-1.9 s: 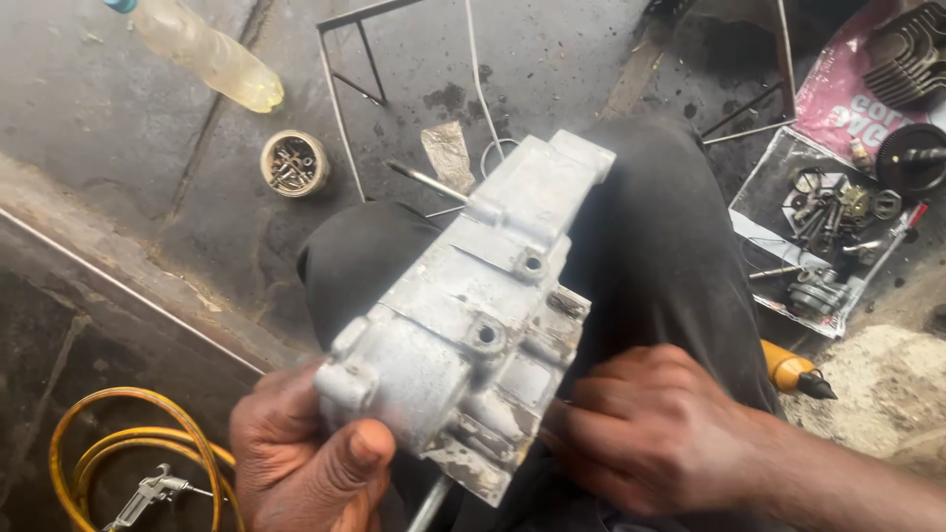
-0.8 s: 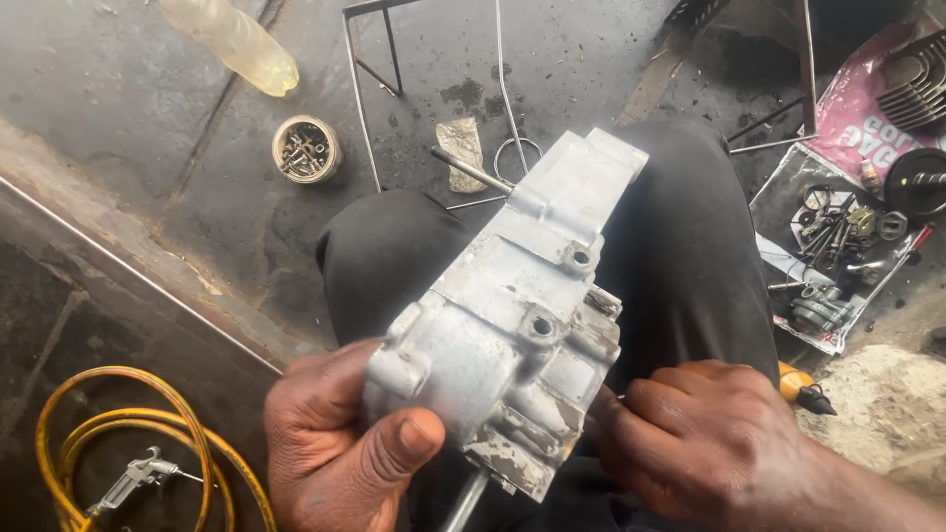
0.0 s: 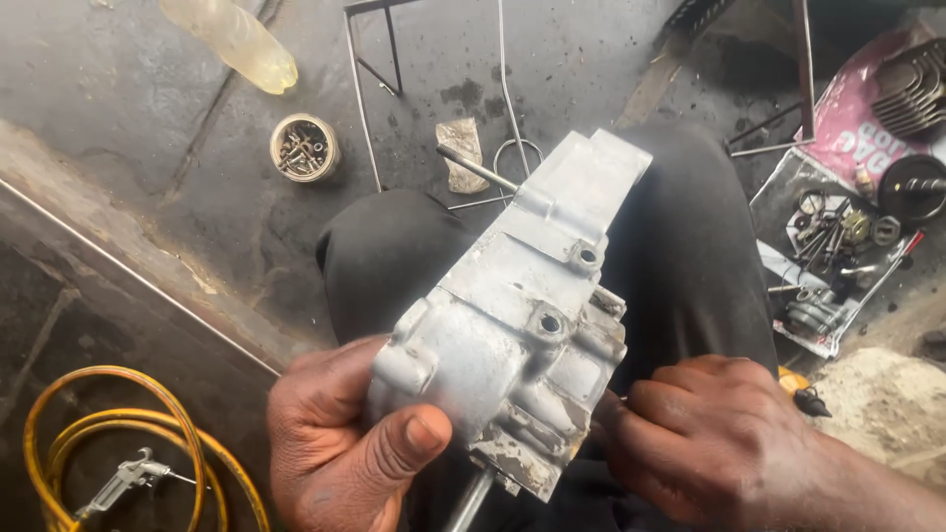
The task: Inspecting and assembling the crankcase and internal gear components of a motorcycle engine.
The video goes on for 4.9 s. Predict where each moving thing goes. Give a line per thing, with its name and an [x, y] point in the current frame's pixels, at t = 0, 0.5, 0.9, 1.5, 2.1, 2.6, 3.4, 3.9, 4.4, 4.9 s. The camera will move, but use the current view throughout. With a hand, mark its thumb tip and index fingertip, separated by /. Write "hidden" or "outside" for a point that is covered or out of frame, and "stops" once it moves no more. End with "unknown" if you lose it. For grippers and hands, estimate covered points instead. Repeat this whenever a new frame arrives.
silver crankcase half with long studs: [520, 307] [501, 298] [501, 308] [500, 307] [497, 304] [493, 300] [479, 305] [468, 309] stops
thin dark scraper blade: [622, 399] [580, 398] hidden hidden hidden hidden hidden hidden hidden hidden
left hand: [431, 411]/[458, 346] [389, 383]/[427, 319] [396, 365]/[434, 338] [416, 358]/[446, 332] [423, 363]/[451, 332] [413, 365]/[448, 336] [411, 366]/[452, 325] [412, 371]/[454, 341] [418, 373]/[456, 352] [411, 375]/[451, 350]
right hand: [626, 448]/[609, 405] [608, 419]/[615, 404] [596, 407]/[608, 394] [597, 407]/[606, 393] [607, 411]/[612, 390] [613, 415]/[613, 395] [609, 420]/[623, 412] [604, 414]/[632, 418] [596, 408]/[595, 397] [593, 412]/[607, 406]

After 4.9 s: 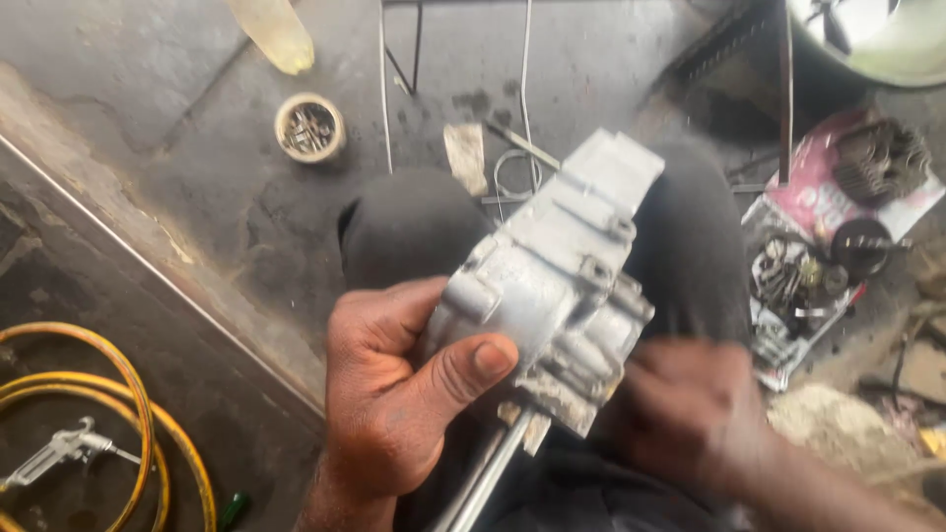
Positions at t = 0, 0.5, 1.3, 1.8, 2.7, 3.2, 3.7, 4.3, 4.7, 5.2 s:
left hand: [499, 339]/[518, 324] [503, 338]/[524, 312] [490, 311]/[510, 302] [498, 314]/[519, 302] [517, 340]/[534, 332] [527, 345]/[533, 337] [522, 344]/[532, 344] [526, 352]/[533, 352] [525, 354]/[534, 347] [521, 345]/[530, 342]
right hand: [604, 407]/[622, 401] [605, 415]/[610, 390] [609, 387]/[642, 404] [631, 396]/[640, 393] [623, 375]/[605, 375] [618, 378]/[600, 374] [624, 374]/[624, 378] [633, 388]/[626, 393] [627, 374]/[621, 370] [629, 368]/[618, 357]

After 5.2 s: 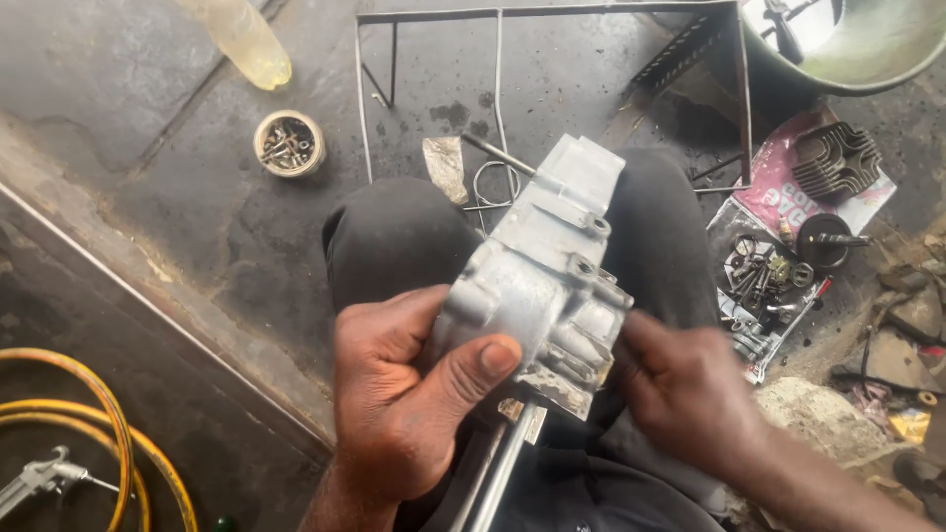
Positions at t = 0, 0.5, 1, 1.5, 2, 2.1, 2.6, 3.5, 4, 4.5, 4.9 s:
silver crankcase half with long studs: [541, 278] [544, 277] [547, 279] [547, 280] [536, 261] [541, 263] [537, 259] [537, 262] [562, 261] [563, 236] [579, 232]
left hand: [511, 340]/[520, 337] [511, 343]/[522, 338] [515, 345]/[521, 341] [507, 339]/[518, 336] [481, 310]/[501, 299] [486, 304]/[503, 293] [493, 293]/[510, 286] [508, 304]/[527, 298] [578, 328]/[559, 317] [572, 253]/[552, 276] [591, 260]/[582, 263]
right hand: [615, 360]/[604, 350] [606, 371]/[614, 384] [598, 387]/[594, 390] [601, 402]/[611, 399] [615, 326]/[627, 302] [614, 324]/[627, 309] [625, 342]/[631, 353] [639, 334]/[643, 320] [638, 354]/[637, 311] [606, 326]/[621, 314] [603, 335]/[611, 310]

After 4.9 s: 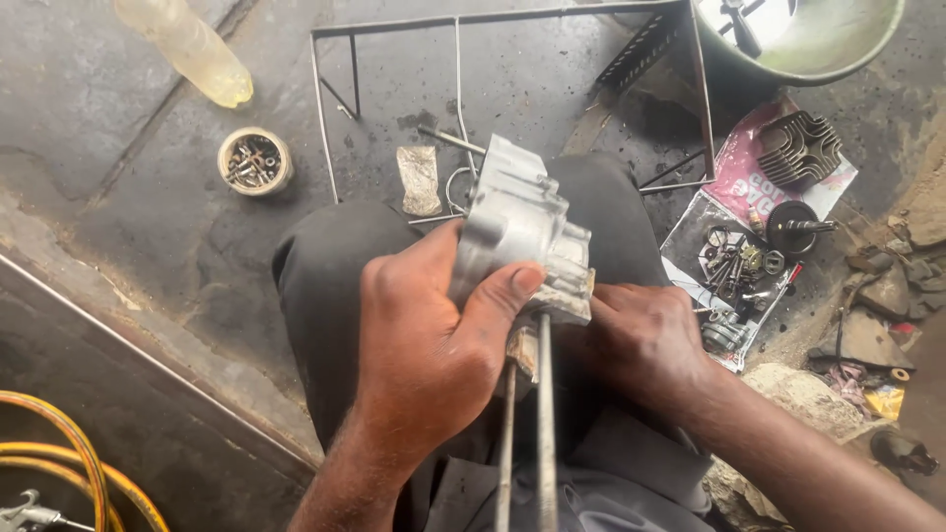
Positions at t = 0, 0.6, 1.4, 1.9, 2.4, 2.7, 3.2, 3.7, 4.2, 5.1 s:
silver crankcase half with long studs: [520, 233] [511, 227] [506, 227] [507, 221] [506, 226] [510, 229] [504, 226] [502, 224] [496, 214] [494, 216]
left hand: [533, 261]/[527, 264] [518, 250]/[519, 248] [513, 257]/[514, 248] [508, 248]/[512, 244] [504, 250]/[510, 241] [510, 252]/[516, 239] [497, 243]/[508, 228] [498, 240]/[509, 228] [485, 236]/[499, 226] [493, 237]/[502, 229]
right hand: [568, 332]/[573, 307] [573, 323]/[580, 307] [553, 329]/[551, 290] [548, 322]/[551, 291] [550, 315]/[565, 305] [545, 315]/[561, 294] [542, 301]/[560, 296] [551, 303]/[570, 315] [540, 302]/[559, 307] [533, 307]/[555, 307]

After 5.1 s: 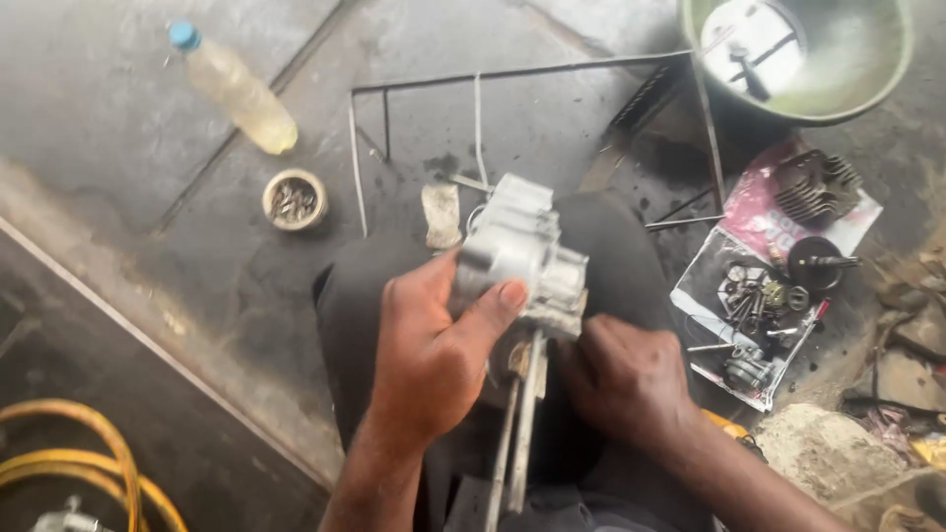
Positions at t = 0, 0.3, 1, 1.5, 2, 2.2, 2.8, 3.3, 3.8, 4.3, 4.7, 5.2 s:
silver crankcase half with long studs: [520, 260] [520, 259] [525, 260] [517, 258] [506, 258] [506, 261] [530, 259] [526, 244] [419, 212] [395, 202] [478, 168] [525, 214]
thin dark scraper blade: hidden hidden hidden hidden [581, 287] [577, 292] hidden hidden hidden hidden hidden [582, 315]
left hand: [519, 279]/[527, 271] [519, 280]/[527, 275] [523, 287]/[528, 283] [506, 281]/[520, 274] [496, 273]/[514, 265] [490, 281]/[509, 267] [520, 310]/[515, 295] [382, 394]/[353, 395] [281, 351]/[270, 362] [227, 381]/[239, 318] [392, 396]/[348, 287] [466, 379]/[409, 273]
right hand: [559, 340]/[579, 341] [560, 340]/[577, 336] [563, 343]/[575, 326] [586, 332]/[596, 322] [600, 307]/[604, 314] [576, 301]/[602, 327] [575, 348]/[584, 346] unknown

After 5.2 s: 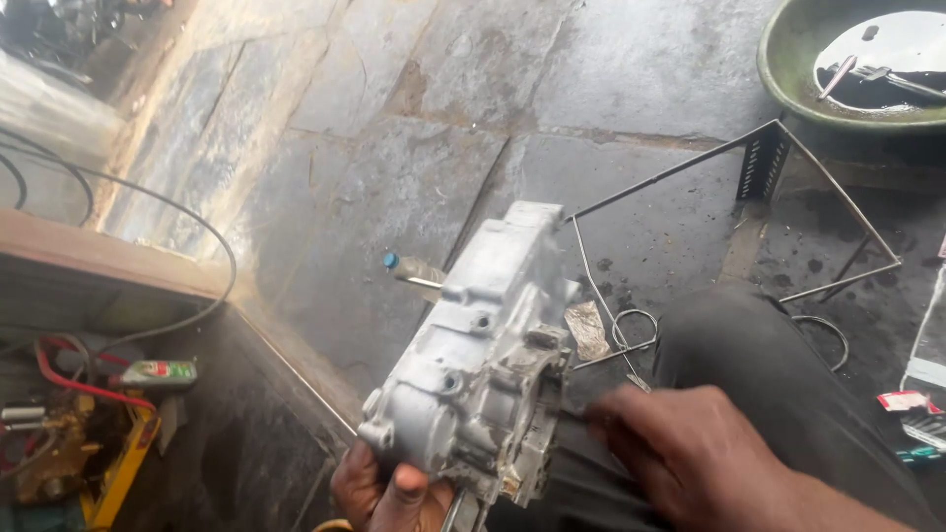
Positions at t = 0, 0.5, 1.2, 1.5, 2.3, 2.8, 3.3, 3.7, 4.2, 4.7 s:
silver crankcase half with long studs: [476, 358] [525, 366] [534, 375] [562, 387] [562, 372] [575, 367] [578, 388] [586, 389] [583, 405] [572, 408]
thin dark scraper blade: [576, 418] [575, 452] [593, 467] [617, 466] [643, 416] [659, 473] [705, 441] [698, 439] [718, 477] [713, 477]
left hand: [415, 463]/[418, 404] [455, 445]/[466, 390] [483, 398]/[505, 387] [523, 390]/[544, 386] [545, 369]/[563, 363] [569, 362]/[569, 355] [573, 424]/[588, 409] [590, 436]/[606, 429] [631, 444]/[623, 444] [602, 418]/[615, 437]
right hand: [600, 449]/[597, 433] [603, 473]/[600, 450] [624, 495]/[601, 464] [647, 500]/[627, 465] [669, 445]/[666, 418] [684, 496]/[670, 464] [739, 452]/[732, 426] [722, 451]/[723, 433] [742, 488]/[743, 471] [740, 491]/[747, 480]

